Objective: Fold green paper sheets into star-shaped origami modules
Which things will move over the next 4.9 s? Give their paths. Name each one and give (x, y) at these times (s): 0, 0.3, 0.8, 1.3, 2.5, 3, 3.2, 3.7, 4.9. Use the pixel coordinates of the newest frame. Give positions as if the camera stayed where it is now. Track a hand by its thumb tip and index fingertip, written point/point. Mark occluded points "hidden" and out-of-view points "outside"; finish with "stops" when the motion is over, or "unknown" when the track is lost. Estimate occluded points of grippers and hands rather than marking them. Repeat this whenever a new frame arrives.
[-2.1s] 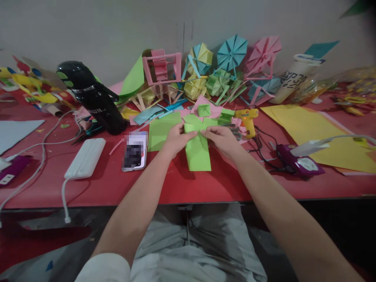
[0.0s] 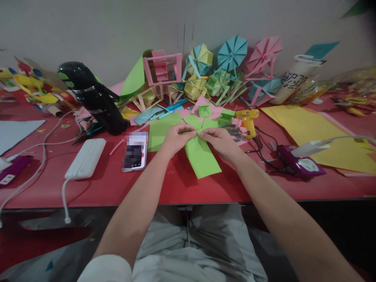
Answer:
green folded paper sheet: (201, 154) (199, 153) (198, 155) (198, 156) (201, 157) (200, 157) (201, 151) (200, 145) (203, 134)
left hand: (197, 133)/(197, 131) (195, 133)/(196, 130) (196, 133)/(197, 129) (197, 134)/(201, 130) (199, 134)/(201, 133) (200, 134)/(200, 131) (196, 128)/(193, 126) (194, 125)/(189, 126) (201, 135)/(195, 132)
right hand: (196, 134)/(198, 139) (195, 135)/(197, 137) (195, 135)/(197, 137) (196, 134)/(198, 136) (197, 133)/(199, 137) (197, 132)/(199, 137) (201, 129)/(203, 133) (204, 125)/(206, 131) (218, 113)/(215, 119)

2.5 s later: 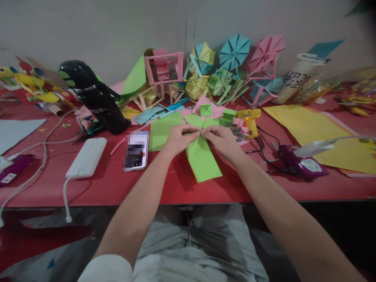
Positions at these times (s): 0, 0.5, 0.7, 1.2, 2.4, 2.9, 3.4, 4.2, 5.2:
green folded paper sheet: (203, 157) (202, 157) (203, 151) (201, 145) (205, 133) (209, 129) (210, 131) (198, 143) (197, 145)
left hand: (201, 134)/(202, 132) (201, 133)/(202, 131) (197, 128)/(195, 126) (195, 124)/(191, 126) (202, 135)/(196, 131) (204, 140)/(196, 137) (201, 142)/(196, 142) (196, 126)/(190, 131) (189, 131)/(193, 126)
right hand: (199, 133)/(200, 137) (199, 132)/(200, 136) (203, 128)/(205, 133) (205, 124)/(207, 130) (220, 113)/(217, 118) (227, 110)/(223, 116) (224, 111)/(221, 116) (204, 125)/(205, 131) (205, 130)/(201, 125)

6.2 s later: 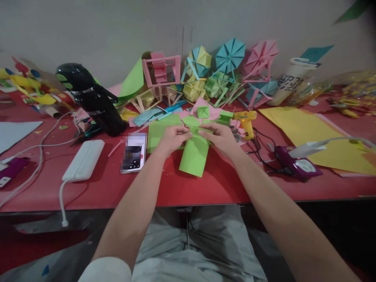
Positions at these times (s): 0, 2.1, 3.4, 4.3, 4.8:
green folded paper sheet: (194, 153) (202, 138) (197, 139) (192, 144) (192, 147)
left hand: (196, 135)/(192, 135) (187, 136)/(185, 141) (187, 133)/(193, 128) (195, 135)/(191, 128) (195, 136)/(197, 131)

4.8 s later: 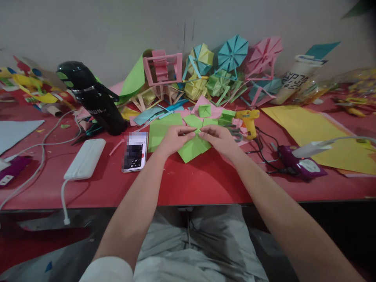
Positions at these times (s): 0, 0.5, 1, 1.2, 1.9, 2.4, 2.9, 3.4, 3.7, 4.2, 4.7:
left hand: (196, 135)/(198, 130) (200, 136)/(195, 134) (199, 142)/(199, 132) (197, 144)/(202, 132) (189, 131)/(188, 132) (194, 133)/(192, 136) (191, 132)/(194, 128) (192, 129)/(194, 127) (190, 129)/(194, 127) (196, 124)/(194, 131) (196, 134)/(197, 130)
right hand: (196, 135)/(198, 134) (197, 134)/(198, 134) (199, 131)/(196, 132) (199, 131)/(199, 132) (208, 123)/(198, 126) (198, 135)/(198, 128) (200, 135)/(199, 131) (201, 134)/(199, 130) (201, 134)/(200, 129) (205, 135)/(199, 129) (197, 135)/(198, 132)

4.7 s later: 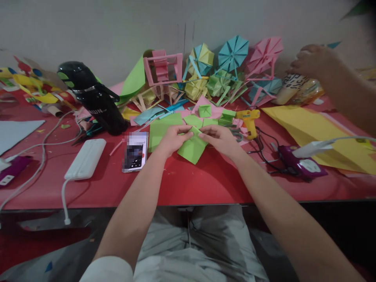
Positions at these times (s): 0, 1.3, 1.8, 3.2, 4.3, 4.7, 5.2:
right hand: (197, 135)/(198, 132) (199, 136)/(204, 133) (198, 137)/(204, 132) (201, 129)/(204, 135) (201, 128)/(204, 132) (200, 130)/(203, 134) (198, 133)/(201, 136)

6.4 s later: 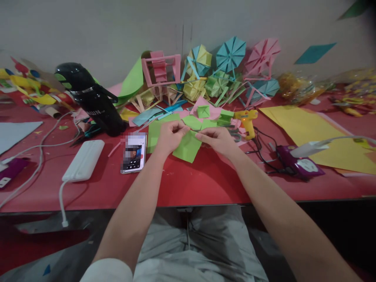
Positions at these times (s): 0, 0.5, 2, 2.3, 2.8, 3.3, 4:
green folded paper sheet: (188, 146) (193, 138) (196, 137) (196, 135) (195, 135) (198, 138) (197, 138)
left hand: (191, 128)/(187, 134) (195, 134)/(187, 131) (194, 136)/(195, 128) (196, 130)/(192, 126) (197, 129)/(191, 128) (198, 133)/(194, 131) (199, 132)/(193, 132)
right hand: (195, 136)/(195, 139) (197, 135)/(198, 133) (194, 135)/(198, 135) (196, 133)/(201, 133) (195, 134)/(201, 134) (198, 130)/(201, 134) (200, 128)/(201, 131)

